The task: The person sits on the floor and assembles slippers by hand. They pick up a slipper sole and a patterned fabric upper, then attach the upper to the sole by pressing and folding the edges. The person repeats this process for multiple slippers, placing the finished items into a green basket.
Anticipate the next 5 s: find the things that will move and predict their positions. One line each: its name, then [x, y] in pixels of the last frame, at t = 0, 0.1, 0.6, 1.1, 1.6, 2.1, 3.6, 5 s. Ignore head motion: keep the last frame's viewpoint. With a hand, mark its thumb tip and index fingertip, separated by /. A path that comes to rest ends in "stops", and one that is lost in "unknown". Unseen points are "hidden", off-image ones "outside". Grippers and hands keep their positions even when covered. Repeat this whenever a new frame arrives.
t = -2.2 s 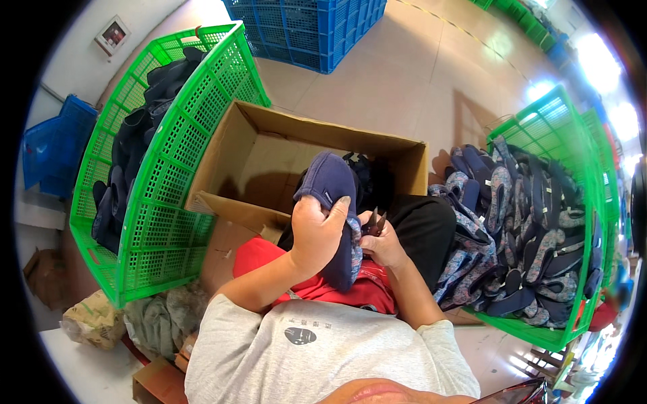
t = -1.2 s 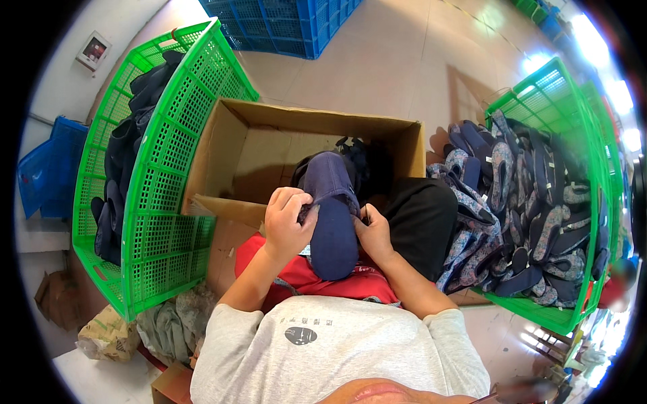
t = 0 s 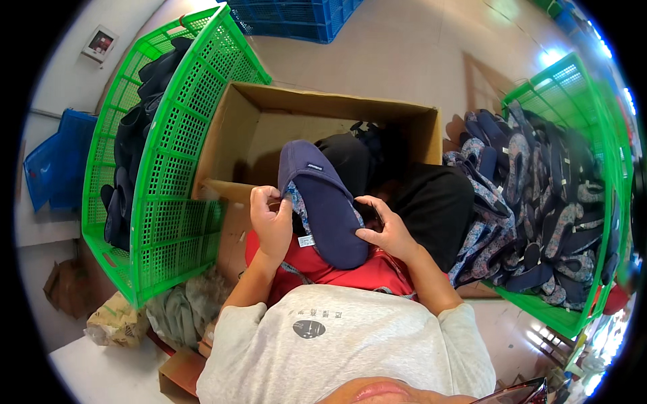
navy slipper with floral lining: [323, 205] [324, 205] [331, 182] [326, 191] [332, 188] [337, 151] [355, 185] [322, 201]
small thread snips: [370, 216] [371, 219] [378, 187] [372, 198] [397, 189] [411, 182] [395, 184] [368, 185]
left hand: [285, 199]/[277, 198] [289, 197]/[279, 194] [311, 188]/[305, 169] [334, 199]/[327, 192] [340, 190]/[334, 186] [304, 143]/[314, 134] [331, 225]/[335, 211] [379, 167]/[378, 162]
right hand: [357, 233]/[358, 201] [360, 235]/[359, 204] [365, 195]/[350, 183] [356, 202]/[347, 201] [376, 195]/[373, 187] [393, 180]/[395, 185] [383, 178]/[378, 186] [374, 187]/[369, 186]

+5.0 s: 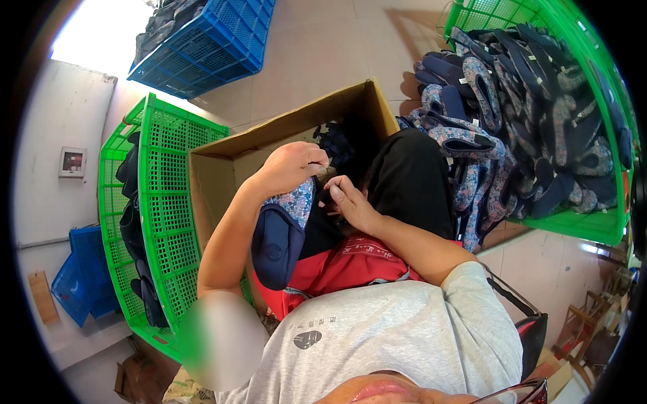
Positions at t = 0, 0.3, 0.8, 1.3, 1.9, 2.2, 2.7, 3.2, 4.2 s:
left hand: [321, 170]/[319, 166] [324, 168]/[322, 165] [326, 168]/[323, 165] [325, 160]/[325, 155] [328, 160]/[327, 156] [328, 160]/[327, 156] [330, 160]/[328, 156] [329, 161]/[328, 157] [324, 151]/[330, 146]

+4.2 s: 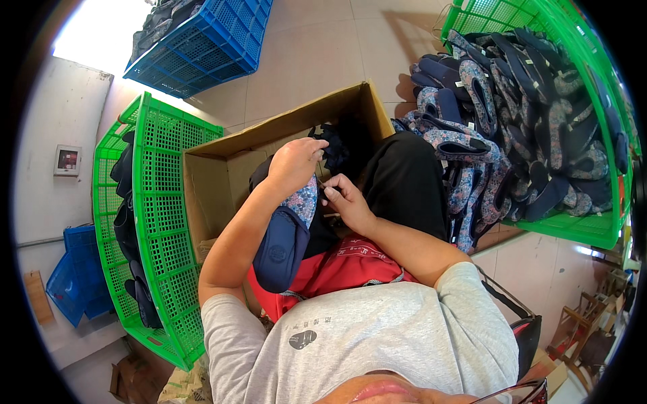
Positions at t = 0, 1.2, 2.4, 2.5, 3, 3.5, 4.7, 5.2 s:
navy slipper with floral lining: [285, 228] [286, 219] [332, 199] [317, 209] [305, 203] [291, 196] stops
small thread snips: [322, 186] [348, 172] hidden hidden [313, 209] [290, 182] [293, 164] [300, 182]
left hand: [318, 153]/[324, 149] [321, 245]/[312, 217] [312, 195]/[325, 194] [299, 205]/[309, 208] [284, 211]/[280, 212] [261, 196]/[259, 195] [290, 222]/[277, 220] [270, 225]/[267, 223]
right hand: [326, 190]/[324, 190] [340, 191]/[342, 178] [344, 214]/[346, 186] [330, 229]/[327, 204] [301, 228]/[304, 217] [275, 203]/[280, 196] [275, 185]/[277, 182] [280, 195]/[290, 190]

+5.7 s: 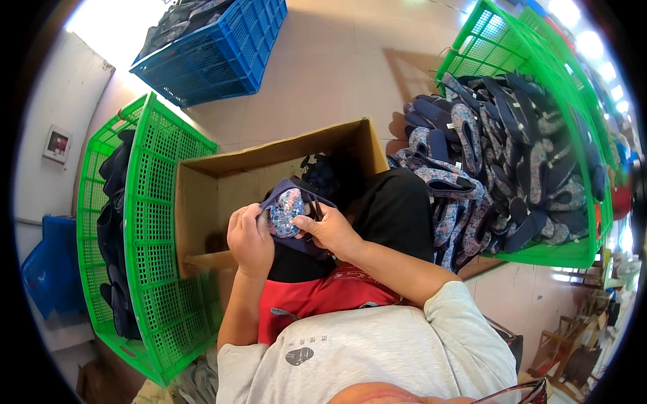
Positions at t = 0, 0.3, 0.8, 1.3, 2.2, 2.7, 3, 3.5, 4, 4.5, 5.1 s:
navy slipper with floral lining: [292, 212] [292, 212] [301, 215] [303, 214] [285, 214] [295, 216] [293, 234] [294, 233] [297, 227] [307, 213] [297, 211]
small thread snips: [315, 210] [317, 207] [329, 202] [331, 206] [303, 222] [348, 208] [341, 221] [345, 220] [362, 200] [377, 193] [368, 189]
left hand: [267, 219]/[262, 211] [290, 233]/[283, 210] [295, 231]/[289, 211] [295, 208]/[288, 191] [267, 187]/[265, 183] [242, 206]/[238, 194] [232, 213]/[237, 182] [272, 205]/[237, 181] [245, 204]/[233, 201] [259, 209]/[244, 193] [231, 210]/[234, 206]
right hand: [295, 217]/[296, 220] [295, 216]/[301, 217] [314, 215]/[322, 199] [319, 222]/[323, 216] [302, 233]/[304, 227] [330, 225]/[326, 211] [333, 239]/[324, 228] [337, 231]/[327, 217] [342, 205]/[342, 199] [358, 196]/[356, 192] [352, 190]/[346, 186]

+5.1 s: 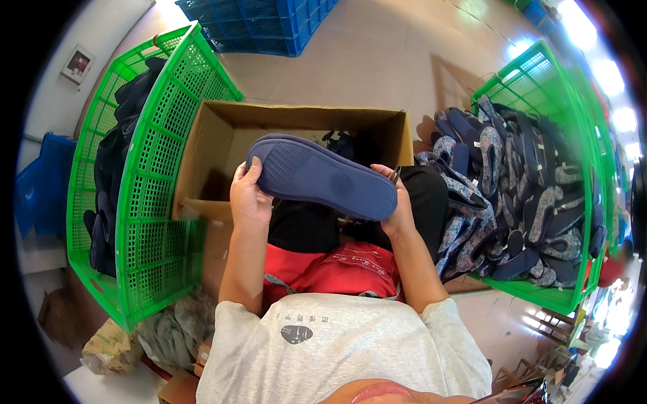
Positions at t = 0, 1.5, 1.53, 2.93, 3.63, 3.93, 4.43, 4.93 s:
small thread snips: [395, 176] [406, 180] [408, 179] [370, 198] [370, 194] [392, 184] [467, 205] [481, 213]
left hand: [253, 159]/[257, 156] [267, 185]/[277, 179] [271, 185]/[278, 180] [193, 188]/[182, 178] [352, 205]/[354, 196] [347, 194]/[354, 188] [347, 203]/[352, 195] [347, 200]/[352, 192]
right hand: [380, 173]/[375, 167] [394, 173]/[383, 172] [396, 172]/[385, 171] [371, 187]/[367, 183] [362, 192]/[357, 187] [379, 184]/[373, 176] [457, 199]/[456, 192] [472, 213]/[482, 211]

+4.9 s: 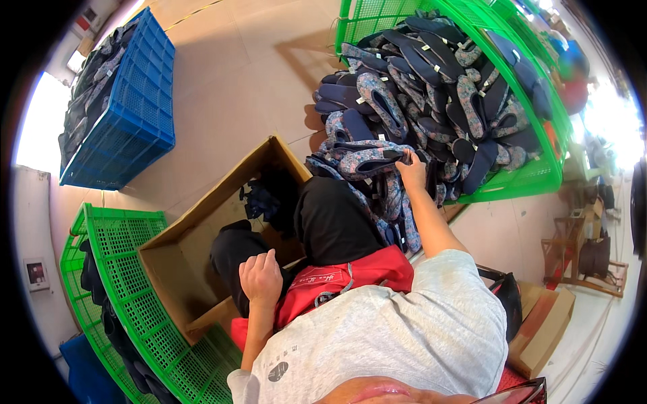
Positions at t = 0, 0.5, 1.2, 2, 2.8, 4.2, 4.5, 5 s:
small thread snips: [408, 158] hidden hidden [328, 151] [281, 256] [283, 255] [282, 256] [285, 249]
inside-out floral slipper with navy tab: [374, 160] [374, 161] [386, 163] [279, 172] [261, 316] stops
left hand: [274, 259]/[273, 251] [273, 258]/[272, 250] [273, 259]/[273, 251] [291, 209]/[252, 188] [250, 304]/[248, 286] [257, 262]/[260, 265] [265, 251]/[269, 254] [248, 273]/[245, 267]
right hand: [399, 164]/[408, 154] [401, 160]/[407, 158] [417, 149]/[411, 150] [290, 146]/[278, 148] [268, 264]/[272, 270] [272, 261]/[273, 267] [267, 272]/[267, 261] [273, 265]/[275, 260]

